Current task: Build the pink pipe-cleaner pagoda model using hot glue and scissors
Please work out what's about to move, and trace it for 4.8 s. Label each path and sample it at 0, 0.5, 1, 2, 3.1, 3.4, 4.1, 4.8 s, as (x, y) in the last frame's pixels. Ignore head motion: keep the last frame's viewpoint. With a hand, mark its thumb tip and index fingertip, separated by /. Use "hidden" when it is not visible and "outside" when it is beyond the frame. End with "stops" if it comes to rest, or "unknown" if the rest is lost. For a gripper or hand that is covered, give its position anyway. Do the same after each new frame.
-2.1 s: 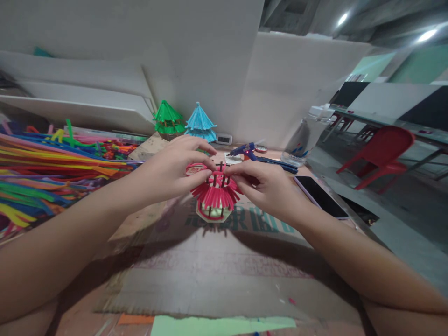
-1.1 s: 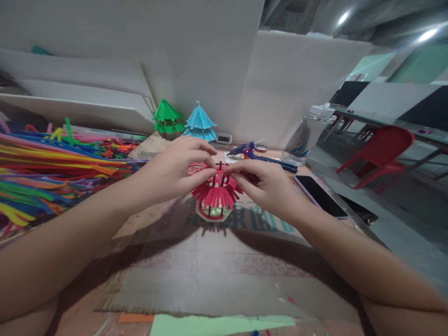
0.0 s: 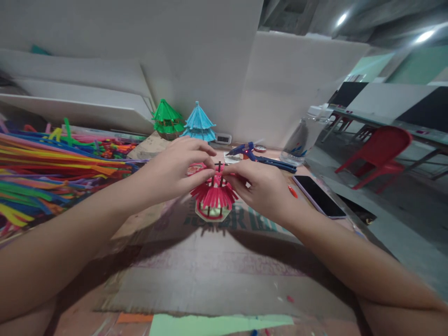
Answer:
scissors with yellow and red handles: (291, 192) (291, 192) (291, 192) (261, 187) (278, 193) (279, 195) (274, 180) (262, 197)
long pink pipe cleaner: hidden hidden hidden (272, 105) (254, 142) (259, 148) (233, 162) hidden
short pink pipe-cleaner piece: hidden hidden hidden hidden hidden hidden (217, 131) (208, 143)
left hand: (217, 171)/(215, 173) (220, 168)/(229, 165) (266, 150)/(281, 127) (231, 122)/(217, 133) (236, 156)/(228, 156) (238, 164)/(231, 165) (222, 137)/(211, 140) (208, 144)/(209, 147)
right hand: (229, 175)/(220, 177) (232, 165)/(229, 169) (275, 124)/(264, 130) (267, 192)/(260, 181) (269, 204)/(252, 194) (271, 207)/(250, 195) (255, 180)/(260, 176) (259, 167)/(257, 156)

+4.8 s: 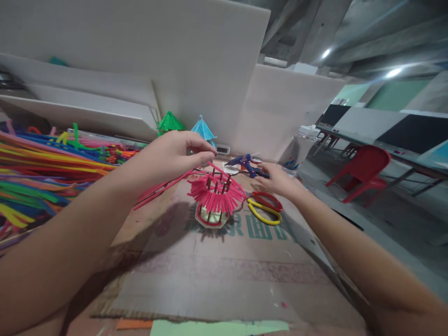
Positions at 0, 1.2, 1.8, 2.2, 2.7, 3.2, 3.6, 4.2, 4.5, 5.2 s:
blue hot glue gun: (245, 163) (262, 155) (253, 170) (254, 172) (253, 171) (253, 171) (255, 171) (258, 168) (260, 152) (242, 163)
left hand: (214, 155)/(214, 158) (210, 181)/(213, 181) (210, 182)/(207, 184) (210, 182)/(208, 183) (212, 182)/(208, 184) (211, 182)/(208, 184) (211, 182)/(207, 184) (209, 182)/(207, 183) (203, 161)/(205, 166) (211, 158)/(202, 164)
right hand: (255, 178)/(254, 167) (251, 167)/(250, 165) (250, 180)/(251, 184) (247, 182)/(245, 179) (246, 183)/(242, 176) (245, 183)/(241, 175) (246, 182)/(244, 178) (253, 176)/(250, 183) (250, 155)/(250, 160) (241, 168)/(244, 166)

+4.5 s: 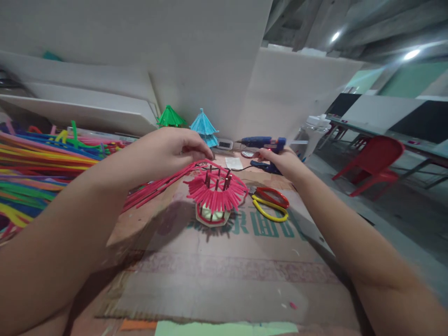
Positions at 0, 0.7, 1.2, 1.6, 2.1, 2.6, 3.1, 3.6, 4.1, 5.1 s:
blue hot glue gun: (266, 145) (246, 158) (247, 158) (247, 158) hidden hidden hidden hidden hidden hidden
short pink pipe-cleaner piece: (212, 158) (214, 153) (226, 160) (226, 164) (229, 170) (220, 177) (218, 177) stops
left hand: (204, 156)/(207, 162) (213, 153)/(204, 159) (222, 161)/(215, 166) (222, 164)/(216, 169) (223, 171)/(221, 167) (213, 179)/(213, 175) (210, 177)/(211, 178) (208, 178)/(208, 179) stops
right hand: (255, 149)/(255, 154) (245, 162)/(248, 161) (265, 134)/(263, 141) (230, 162)/(226, 168) (237, 168)/(235, 176) (228, 172)/(227, 180) (226, 175)/(227, 182) (225, 175)/(226, 184) (222, 175)/(221, 183) (220, 174)/(217, 181)

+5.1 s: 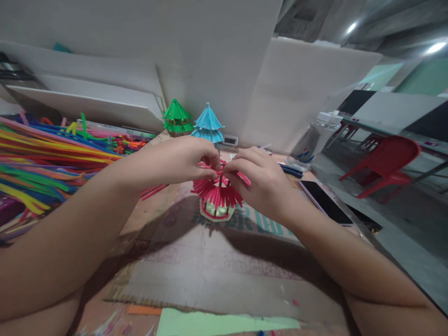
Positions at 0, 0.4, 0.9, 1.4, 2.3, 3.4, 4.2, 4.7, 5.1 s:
blue hot glue gun: hidden hidden hidden hidden (253, 154) (287, 139) (289, 164) (281, 167) (280, 167)
left hand: (212, 173)/(210, 175) (210, 173)/(210, 175) (212, 174)/(210, 176) (213, 175)/(211, 175) (224, 159)/(222, 160) (231, 175)/(228, 172) (227, 170)/(224, 174) stops
right hand: (226, 170)/(223, 176) (227, 171)/(226, 179) (228, 172)/(228, 178) (229, 169)/(227, 174) (257, 163)/(260, 157) (267, 147)/(267, 142) (276, 175)/(271, 180) (267, 179)/(266, 180) (266, 178)/(266, 177)

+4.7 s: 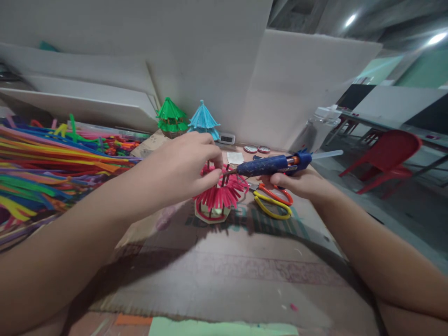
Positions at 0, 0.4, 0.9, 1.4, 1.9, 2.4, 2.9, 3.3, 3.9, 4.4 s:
blue hot glue gun: (276, 165) (275, 165) (275, 165) (276, 166) (272, 168) (260, 147) (248, 153) stops
right hand: (262, 179)/(262, 179) (260, 178)/(261, 176) (260, 177)/(257, 172) (261, 177)/(258, 169) (261, 179)/(263, 181) (251, 156)/(254, 155) (243, 162)/(247, 158) (261, 166)/(262, 160) (248, 162)/(246, 172) (224, 183)/(218, 183)

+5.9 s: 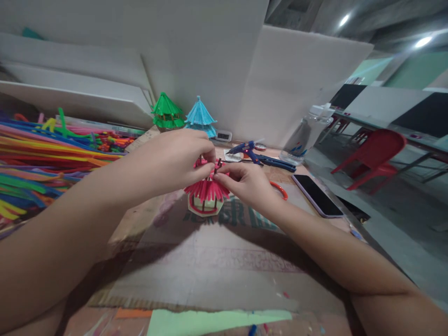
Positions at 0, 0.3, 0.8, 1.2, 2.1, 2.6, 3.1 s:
left hand: (211, 164)/(208, 167) (210, 164)/(208, 167) (211, 165)/(206, 168) (210, 165)/(205, 167) (209, 164)/(202, 168) (208, 149)/(207, 154) (206, 178)/(206, 141)
right hand: (213, 175)/(211, 181) (213, 174)/(212, 183) (213, 175)/(211, 182) (212, 174)/(211, 182) (213, 175)/(212, 182) (222, 168)/(218, 173) (246, 155)/(245, 167)

